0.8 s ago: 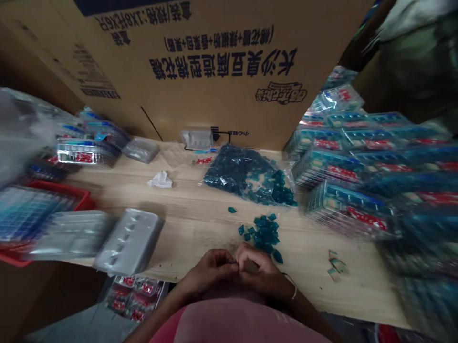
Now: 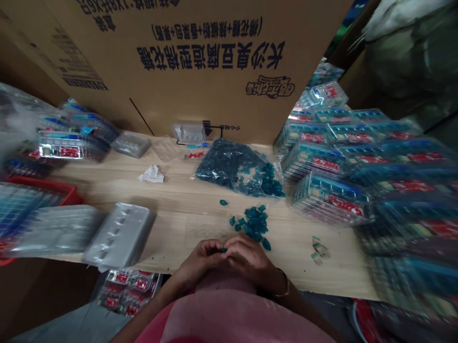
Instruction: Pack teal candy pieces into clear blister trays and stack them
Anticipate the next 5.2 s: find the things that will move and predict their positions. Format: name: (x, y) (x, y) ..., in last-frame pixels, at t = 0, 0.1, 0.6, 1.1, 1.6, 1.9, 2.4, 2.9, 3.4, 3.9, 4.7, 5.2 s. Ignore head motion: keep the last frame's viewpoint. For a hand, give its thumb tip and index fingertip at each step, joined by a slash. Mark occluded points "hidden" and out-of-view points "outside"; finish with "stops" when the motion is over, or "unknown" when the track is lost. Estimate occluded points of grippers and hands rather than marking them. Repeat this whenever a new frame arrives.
teal candy piece: (223, 250) (228, 249) (224, 236) (220, 250) (221, 257) (221, 265) (217, 247) (209, 232) (203, 234) (206, 235) (204, 241) (203, 252)
left hand: (228, 256)/(226, 255) (224, 255)/(224, 249) (216, 242)/(216, 238) (221, 254)/(217, 250) (222, 261)/(217, 259) (226, 271)/(222, 268) (217, 255)/(217, 250) (197, 243)/(201, 235) (196, 239)/(201, 233) (207, 237)/(207, 234) (206, 243)/(204, 239) (201, 254)/(207, 252)
right hand: (229, 258)/(227, 260) (232, 252)/(231, 257) (227, 239)/(227, 241) (222, 254)/(228, 256) (228, 262)/(229, 262) (227, 270)/(231, 267) (220, 253)/(223, 254) (213, 239)/(212, 240) (206, 238)/(206, 239) (208, 236)/(210, 237) (209, 244)/(207, 244) (206, 258)/(208, 251)

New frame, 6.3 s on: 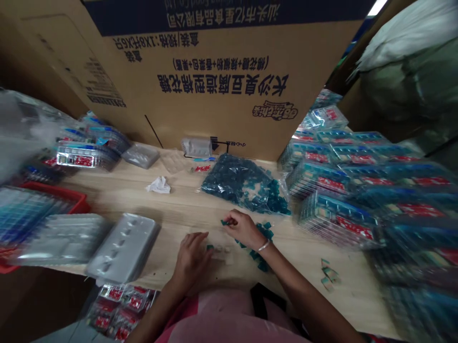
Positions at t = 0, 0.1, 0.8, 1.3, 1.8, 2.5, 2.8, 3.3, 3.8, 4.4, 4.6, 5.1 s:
teal candy piece: (225, 222) (219, 231) (223, 272) (223, 272) (222, 269) (219, 247) (224, 245) stops
teal candy piece: hidden hidden hidden hidden hidden hidden hidden (228, 257) (227, 243) (232, 244) stops
teal candy piece: hidden hidden hidden hidden hidden hidden (238, 236) (238, 236) (238, 236) (238, 236) (236, 236) (223, 233)
left hand: (211, 246)/(211, 235) (215, 241)/(215, 233) (225, 281)/(219, 275) (226, 281)/(220, 276) (226, 272)/(220, 278) (215, 251)/(218, 248) (219, 250)/(223, 249) (229, 262)/(229, 256) (218, 255)/(224, 251) (226, 246)/(228, 243) (226, 243)/(229, 242) (226, 241)/(221, 237)
right hand: (227, 226)/(224, 224) (223, 234)/(221, 230) (229, 280)/(229, 281) (231, 275)/(228, 280) (228, 277)/(226, 272) (232, 246)/(227, 246) (251, 235)/(246, 239) (230, 257)/(231, 256) (230, 250)/(232, 254) (244, 236)/(243, 240) (240, 239)/(239, 242) (226, 231)/(224, 233)

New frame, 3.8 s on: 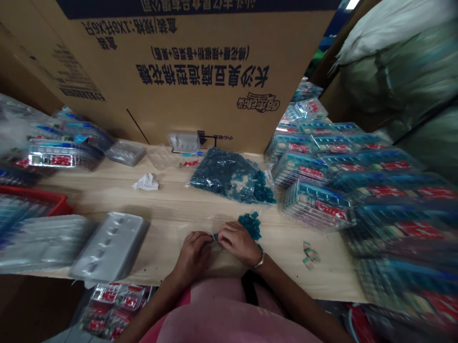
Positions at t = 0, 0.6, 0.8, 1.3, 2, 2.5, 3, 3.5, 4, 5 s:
teal candy piece: (227, 228) (227, 228) (226, 229) (210, 226) (192, 249) (193, 250) (197, 253) (196, 240) (202, 237) (202, 237)
left hand: (208, 248)/(214, 244) (216, 239)/(218, 236) (216, 237)/(219, 236) (214, 234)/(210, 231) (192, 251)/(195, 247) (188, 254)/(190, 253) (196, 259)/(196, 256) (197, 244)/(195, 243) (202, 236)/(204, 232) (207, 242)/(209, 231)
right hand: (220, 243)/(221, 246) (233, 228)/(232, 232) (230, 231)/(228, 234) (214, 224)/(213, 226) (208, 233)/(207, 236) (207, 251)/(205, 255) (204, 259)/(199, 256) (200, 241)/(198, 242) (250, 218)/(245, 221) (247, 223)/(243, 220)

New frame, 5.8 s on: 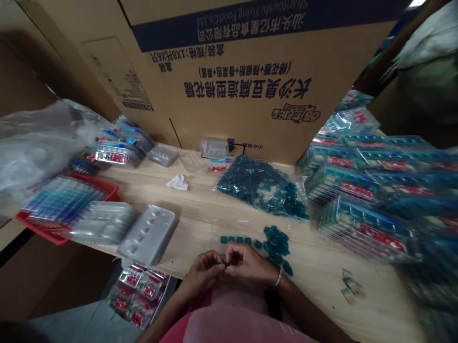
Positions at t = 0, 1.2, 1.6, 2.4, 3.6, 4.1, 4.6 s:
teal candy piece: (225, 264) (218, 258) (216, 253) (213, 242) (215, 238) stops
clear tray with red sachet and blue fork: (113, 152) (113, 152) (113, 152) (113, 152) (113, 152) (116, 146) (113, 139)
left hand: (226, 265)/(221, 270) (219, 257)/(214, 266) (213, 240)/(210, 253) (209, 247)/(210, 247) (126, 161)/(123, 163) (128, 154)/(125, 159) (126, 150)/(121, 154)
right hand: (227, 273)/(227, 266) (216, 266)/(219, 261) (216, 250)/(216, 247) (216, 239)/(212, 238) unknown

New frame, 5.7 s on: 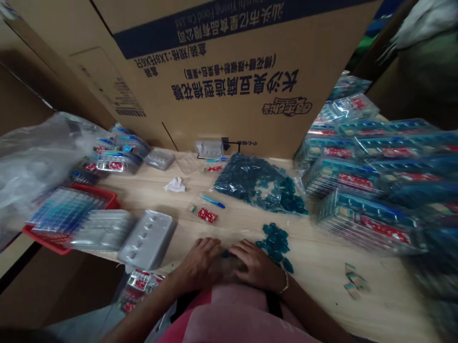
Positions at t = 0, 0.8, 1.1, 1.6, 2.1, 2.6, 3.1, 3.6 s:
teal candy piece: hidden (221, 256) (218, 258) (220, 260) (220, 260) (220, 260) (220, 264) (218, 274)
teal candy piece: hidden (213, 255) (209, 258) (212, 259) (212, 259) (212, 259) (210, 267) (209, 275)
clear blister tray for candy: (225, 256) (227, 258) (224, 260) (229, 261) (229, 261) (229, 261) (228, 265) (222, 273)
left hand: (221, 265)/(226, 247) (213, 260)/(216, 242) (210, 272)/(210, 247) (200, 227)/(205, 221) (219, 236)/(223, 234) (206, 236)/(207, 227) (206, 278)/(213, 261) (195, 285)/(204, 277)
right hand: (235, 269)/(226, 253) (240, 273)/(229, 256) (243, 268)/(234, 256) (254, 260)/(247, 259) (360, 266)/(357, 268) (244, 229)/(241, 229) (226, 229)/(224, 232) (231, 288)/(218, 264)

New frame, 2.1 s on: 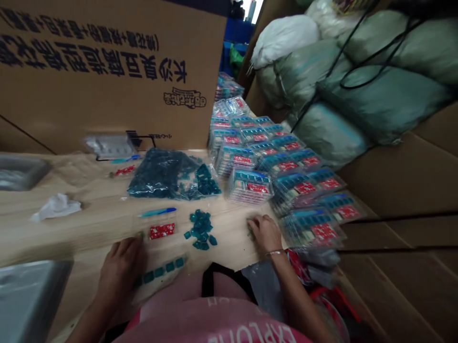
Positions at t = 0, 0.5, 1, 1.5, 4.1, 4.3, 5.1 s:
teal candy piece: (149, 277) (149, 277) (149, 284) (149, 296) hidden hidden hidden
teal candy piece: (139, 282) (139, 282) (137, 294) (136, 306) hidden hidden hidden
clear blister tray for candy: (159, 272) (159, 272) (158, 280) (154, 292) hidden hidden hidden
left hand: (141, 254)/(148, 248) (122, 262)/(122, 250) (129, 315)/(135, 288) (115, 334)/(128, 314) (75, 213)/(77, 205) (70, 211)/(68, 205) (114, 175)/(120, 174)
right hand: (253, 221)/(252, 223) (167, 233)/(164, 235) (147, 243)/(144, 247) (162, 304)/(142, 288) unknown

